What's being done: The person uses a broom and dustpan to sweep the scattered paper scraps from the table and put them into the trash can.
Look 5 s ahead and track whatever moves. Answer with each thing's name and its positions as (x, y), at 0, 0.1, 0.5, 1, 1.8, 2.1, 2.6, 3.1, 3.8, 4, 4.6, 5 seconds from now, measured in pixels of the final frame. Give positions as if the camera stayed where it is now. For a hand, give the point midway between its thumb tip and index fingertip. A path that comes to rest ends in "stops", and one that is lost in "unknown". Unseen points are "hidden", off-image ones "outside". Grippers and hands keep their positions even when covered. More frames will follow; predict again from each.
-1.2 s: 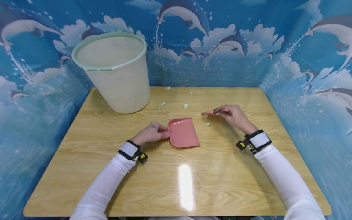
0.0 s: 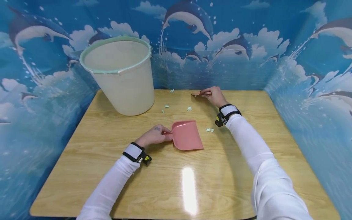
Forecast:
pink hand brush: (200, 95) (200, 96) (206, 110) (213, 127) (192, 109) (200, 114) (213, 123) (226, 118) (208, 130) (210, 127) (204, 129) (198, 128)
pale green paper scrap: (195, 96) (195, 97) (199, 113) (204, 133) (204, 133) (204, 133) (204, 133) (204, 133) hidden hidden hidden hidden
pale green paper scrap: (189, 109) (189, 109) (189, 109) (189, 109) (190, 112) (195, 118) (204, 129) (205, 129) hidden hidden hidden hidden
right hand: (201, 94) (202, 96) (211, 110) (219, 126) (199, 109) (208, 115) (220, 123) (225, 117) (209, 120) (212, 117) (204, 119) (197, 119)

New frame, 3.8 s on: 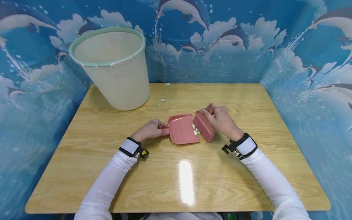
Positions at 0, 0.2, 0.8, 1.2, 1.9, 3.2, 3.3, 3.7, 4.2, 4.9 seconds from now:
pink hand brush: (205, 125) (206, 121) (200, 123) (194, 123) (185, 116) (179, 106) (182, 106) (167, 99) (175, 106) (197, 107)
pale green paper scrap: (163, 100) (163, 100) (163, 100) (163, 100) (163, 100) (163, 100) (163, 100) (163, 100) (163, 100) (185, 109)
right hand: (205, 114) (208, 111) (200, 113) (193, 113) (185, 101) (182, 101) (185, 100) (171, 95) (180, 101) (203, 104)

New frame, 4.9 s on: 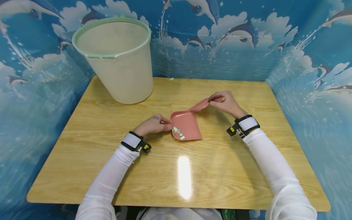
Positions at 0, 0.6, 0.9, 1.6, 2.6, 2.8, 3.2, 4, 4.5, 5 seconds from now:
pink hand brush: (202, 105) (212, 110) (217, 100) (218, 110) (197, 119) (191, 121) (188, 98) (170, 83) (184, 88) (183, 75)
pale green paper scrap: (191, 106) (209, 114) (209, 114) (209, 114) (190, 130) hidden hidden hidden hidden hidden
pale green paper scrap: (163, 102) (163, 102) (163, 102) (163, 102) (184, 124) hidden hidden hidden hidden hidden
right hand: (208, 101) (219, 107) (221, 102) (219, 105) (201, 109) (194, 110) (192, 84) (176, 76) (189, 79) (187, 73)

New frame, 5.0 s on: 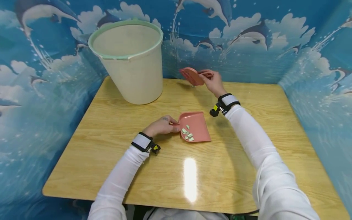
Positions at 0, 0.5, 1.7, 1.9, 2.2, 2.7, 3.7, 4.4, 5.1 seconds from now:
pink hand brush: (194, 76) (193, 82) (206, 97) (210, 101) (216, 96) (215, 108) (225, 112) (212, 120) (206, 123)
pale green paper scrap: (194, 86) hidden (207, 99) (211, 104) (213, 105) (213, 112) (215, 118) (191, 122) (187, 123)
right hand: (198, 74) (196, 80) (212, 96) (216, 99) (221, 96) (221, 108) (224, 108) (213, 112) (206, 114)

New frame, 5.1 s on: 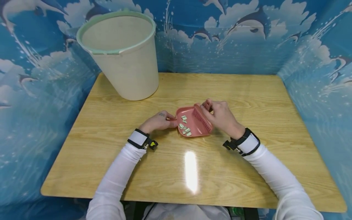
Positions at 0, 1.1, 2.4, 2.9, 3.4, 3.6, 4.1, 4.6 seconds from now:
pink dustpan: (190, 122) (179, 112) (164, 83) (161, 64) (149, 41) (139, 35) (120, 20) (113, 21)
pink hand brush: (203, 118) (215, 117) (217, 123) (217, 125) (217, 126) stops
pale green paper scrap: (184, 118) (171, 110) (156, 82) (151, 63) hidden hidden hidden hidden
left hand: (175, 121) (164, 114) (149, 89) (142, 70) (127, 49) (115, 42) (96, 28) (93, 29)
right hand: (203, 109) (226, 104) (227, 110) (226, 111) (227, 113) (227, 113) (229, 114) (230, 114)

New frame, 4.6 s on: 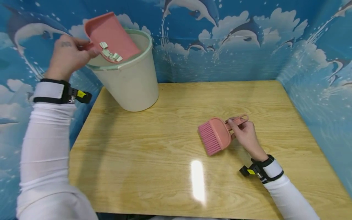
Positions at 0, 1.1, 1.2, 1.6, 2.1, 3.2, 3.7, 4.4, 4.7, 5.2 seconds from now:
pink dustpan: (111, 38) (115, 39) (115, 39) (113, 39) (105, 27) (169, 84) (186, 110) (194, 122) (193, 123) (190, 121)
pink hand brush: (217, 134) (217, 135) (217, 135) (217, 135) (219, 135) (224, 134) (227, 128) (220, 119) (205, 119) (197, 122)
left hand: (93, 47) (98, 45) (98, 45) (96, 43) (91, 37) (152, 89) (171, 111) (180, 121) stops
right hand: (228, 121) (227, 122) (227, 122) (227, 122) (229, 122) (235, 122) (239, 119) (226, 118) (206, 125) (191, 134)

